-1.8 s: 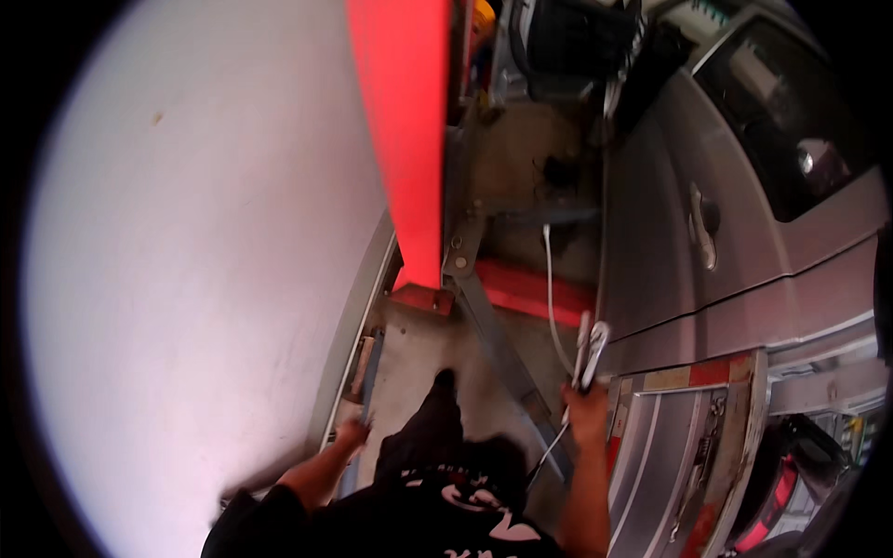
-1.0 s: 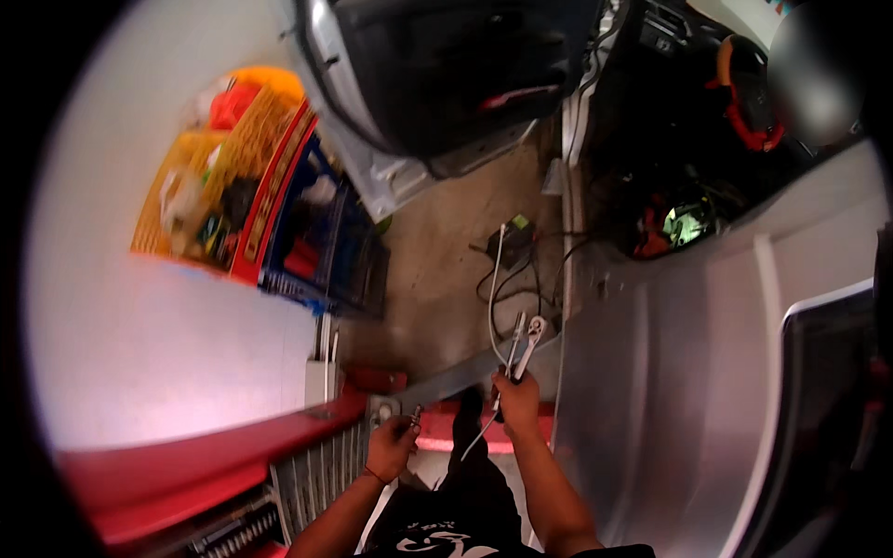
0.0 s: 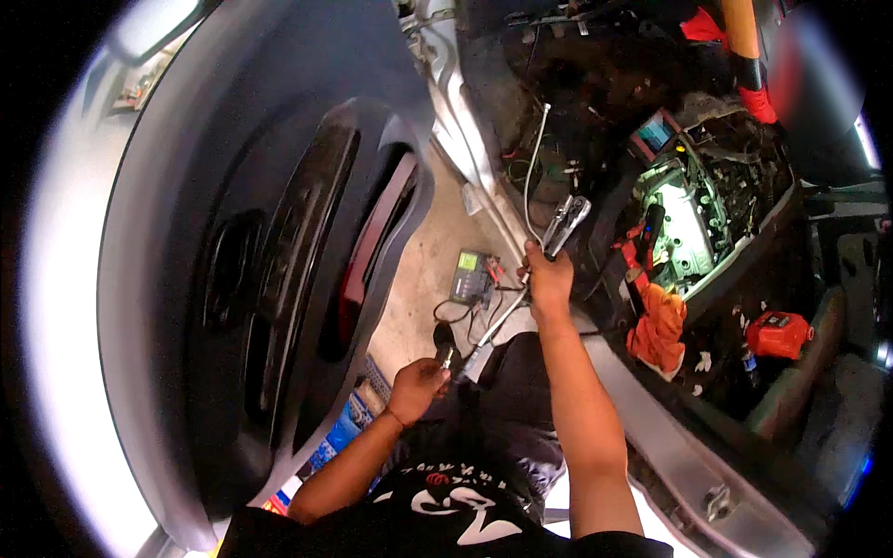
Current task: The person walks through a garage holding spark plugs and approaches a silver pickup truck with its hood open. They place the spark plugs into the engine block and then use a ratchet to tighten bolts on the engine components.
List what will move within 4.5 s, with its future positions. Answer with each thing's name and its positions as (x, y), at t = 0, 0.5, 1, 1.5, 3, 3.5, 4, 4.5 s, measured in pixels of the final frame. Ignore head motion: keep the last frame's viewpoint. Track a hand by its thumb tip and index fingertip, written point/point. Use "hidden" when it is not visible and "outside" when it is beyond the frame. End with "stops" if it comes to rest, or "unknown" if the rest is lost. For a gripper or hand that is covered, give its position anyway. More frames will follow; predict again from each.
flexible metal pickup tool: (533, 251) (542, 164) (556, 147) (557, 136) stops
chrome ratchet wrench: (568, 227) (566, 138) (578, 135) (593, 139) hidden hidden hidden hidden
spark plug socket with extension bar: (554, 227) (564, 139) (577, 130) (589, 122) (715, 231) (712, 227) (681, 250) (687, 249)
white ceramic spark plug: (446, 360) (440, 360) (483, 309) (483, 311) (709, 205) (706, 214) hidden hidden
left hand: (447, 372)/(445, 372) (446, 367)/(436, 363) (486, 319)/(481, 318) (482, 320)/(476, 316) (711, 210)/(713, 199) (711, 212)/(709, 216) (677, 235)/(678, 240) (690, 245)/(691, 246)
right hand: (530, 242)/(535, 248) (538, 146)/(548, 145) (560, 145)/(568, 154) (576, 146)/(582, 147) (686, 242)/(686, 242) (699, 236)/(688, 235) (680, 248)/(672, 250) (688, 245)/(680, 249)

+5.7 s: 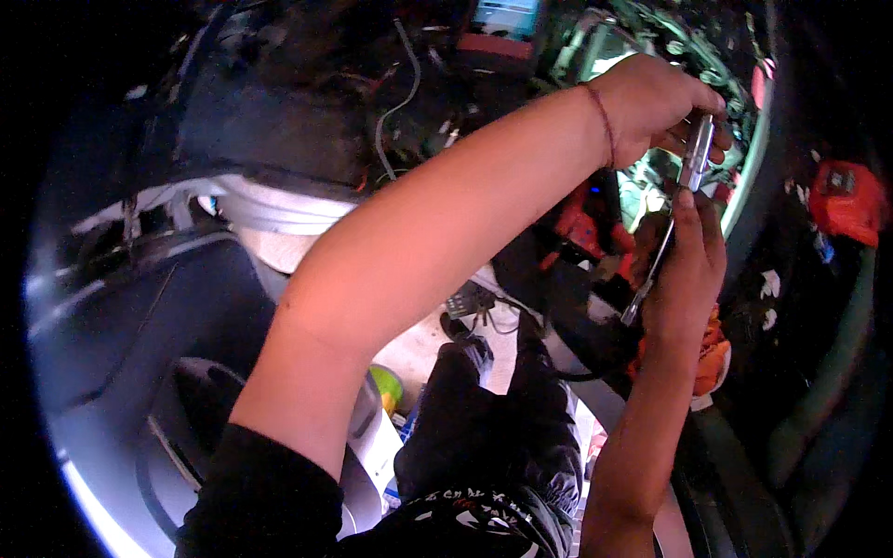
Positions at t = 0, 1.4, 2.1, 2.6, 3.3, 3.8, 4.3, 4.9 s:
flexible metal pickup tool: (395, 110) (422, 102) (661, 469) (744, 381) (759, 338) (751, 343) (747, 333) (740, 331)
spark plug socket with extension bar: (682, 195) hidden (395, 96) hidden hidden hidden hidden hidden
white ceramic spark plug: hidden (321, 230) (613, 111) (721, 112) hidden hidden hidden hidden
left hand: (720, 105)/(723, 123) (303, 219)/(315, 200) (586, 44)/(620, 65) (728, 81)/(730, 97) (641, 117)/(643, 118) (688, 142)/(685, 142) (664, 129)/(666, 135) (649, 127)/(638, 133)
right hand: (689, 194)/(668, 195) (413, 71)/(421, 81) (655, 431)/(609, 451) (690, 373)/(650, 397) (736, 337)/(725, 318) (700, 359)/(693, 340) (688, 355)/(679, 364) (683, 352)/(665, 362)

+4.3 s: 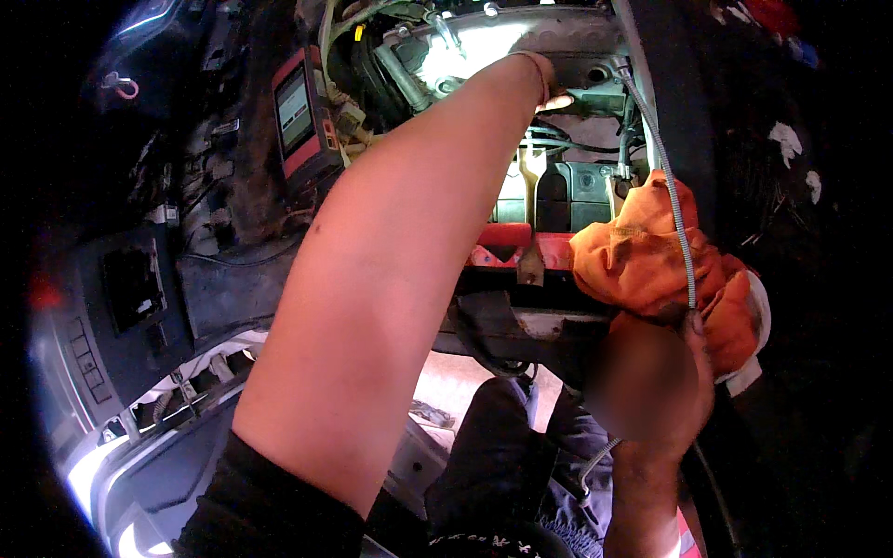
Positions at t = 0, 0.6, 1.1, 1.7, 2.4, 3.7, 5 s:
flexible metal pickup tool: (688, 265) (678, 266) (682, 272) (703, 293) (419, 371) (371, 270) (321, 238)
spark plug socket with extension bar: hidden hidden hidden hidden hidden (351, 175) (545, 97)
left hand: (552, 70)/(559, 74) (542, 81)/(537, 95) (540, 77)/(527, 75) (563, 55)/(548, 51) (413, 392)/(426, 375) (314, 147)/(293, 141) (377, 229)/(365, 222)
right hand: (694, 315)/(667, 345) (686, 316)/(655, 346) (682, 330)/(660, 332) (696, 360)/(660, 359) (447, 401)/(444, 406) (369, 222)/(374, 210) (573, 96)/(595, 103)

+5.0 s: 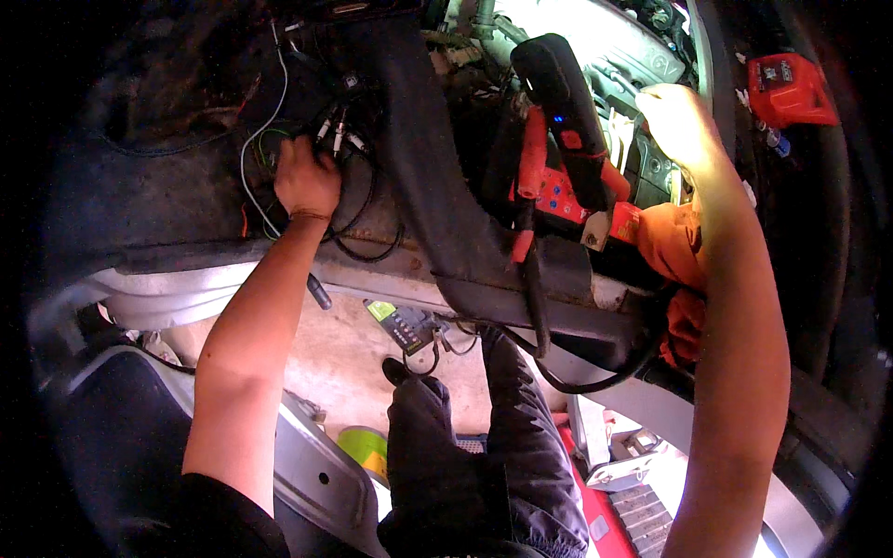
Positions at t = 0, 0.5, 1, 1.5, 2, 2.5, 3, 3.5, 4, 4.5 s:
spark plug socket with extension bar: (624, 84) (605, 74) (607, 76) (606, 73) (592, 85) (603, 92) (610, 98) (614, 97) (588, 92) (594, 77)
white ceramic spark plug: (324, 128) (324, 128) (324, 128) (324, 128) (324, 128) (324, 128) (324, 128) (324, 128) (315, 121) (296, 106)
left hand: (320, 153)/(310, 140) (318, 157)/(308, 149) (319, 159)/(310, 151) (314, 158)/(305, 145) (319, 168)/(309, 154) (325, 171)/(314, 162) (331, 168)/(321, 154) (329, 160)/(314, 150) (323, 158)/(321, 130) (305, 146)/(284, 116)
right hand: (642, 96)/(646, 110) (612, 76)/(621, 89) (599, 70)/(604, 97) (595, 63)/(592, 77) (591, 78)/(586, 88) (609, 81)/(592, 89) (613, 84)/(601, 95) (608, 84)/(605, 89) (593, 76)/(585, 88) (602, 69)/(587, 83)

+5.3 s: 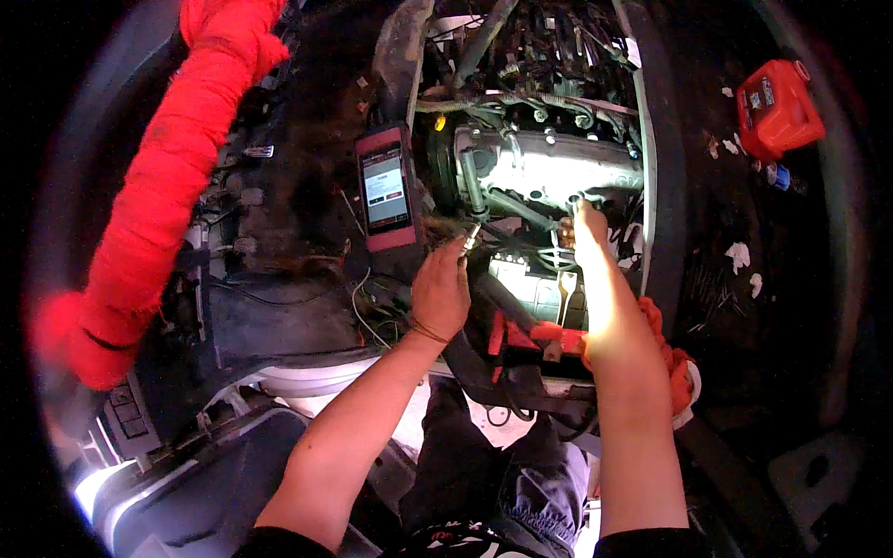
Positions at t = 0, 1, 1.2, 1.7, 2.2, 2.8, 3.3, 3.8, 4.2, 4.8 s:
left hand: (462, 263)/(459, 239) (463, 265)/(463, 244) (469, 264)/(469, 244) (466, 267)/(465, 248) (468, 260)/(465, 240) (475, 261)/(474, 230) (457, 277)/(461, 257) stops
right hand: (569, 199)/(566, 212) (572, 201)/(570, 216) (576, 205)/(580, 213) (568, 203)/(570, 216) (566, 219)/(573, 218) (598, 222)/(605, 227) (613, 205)/(617, 204) (609, 230)/(619, 206) (600, 218)/(620, 203) (605, 220)/(607, 220)

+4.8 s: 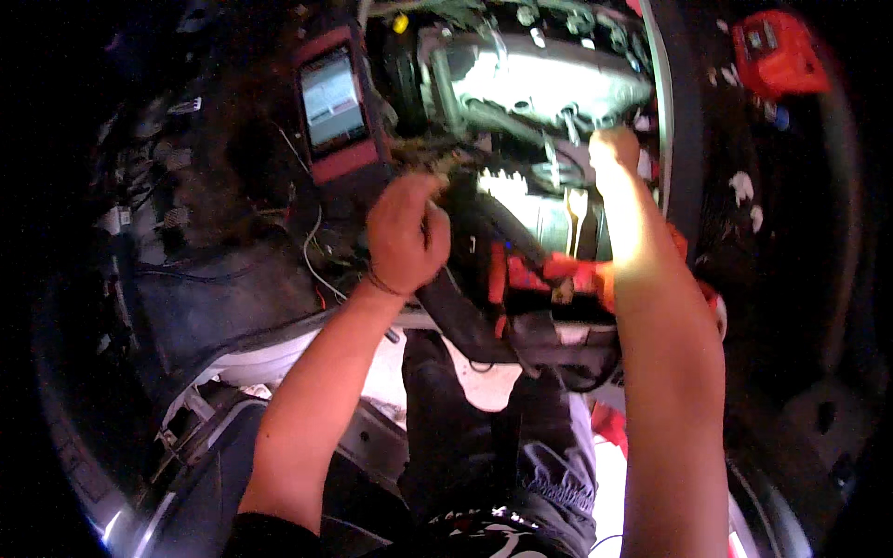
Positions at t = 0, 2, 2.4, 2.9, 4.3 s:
black and red work light: (508, 234) (629, 251) (649, 246) (634, 201) hidden
left hand: (433, 204)/(444, 181) (690, 223)/(680, 174) (703, 222)/(689, 174) (661, 205)/(645, 156) (466, 318)/(466, 289)
right hand: (601, 136)/(602, 137) (535, 352)/(535, 329) (543, 344)/(544, 322) (529, 354)/(530, 330) (536, 349)/(538, 330)

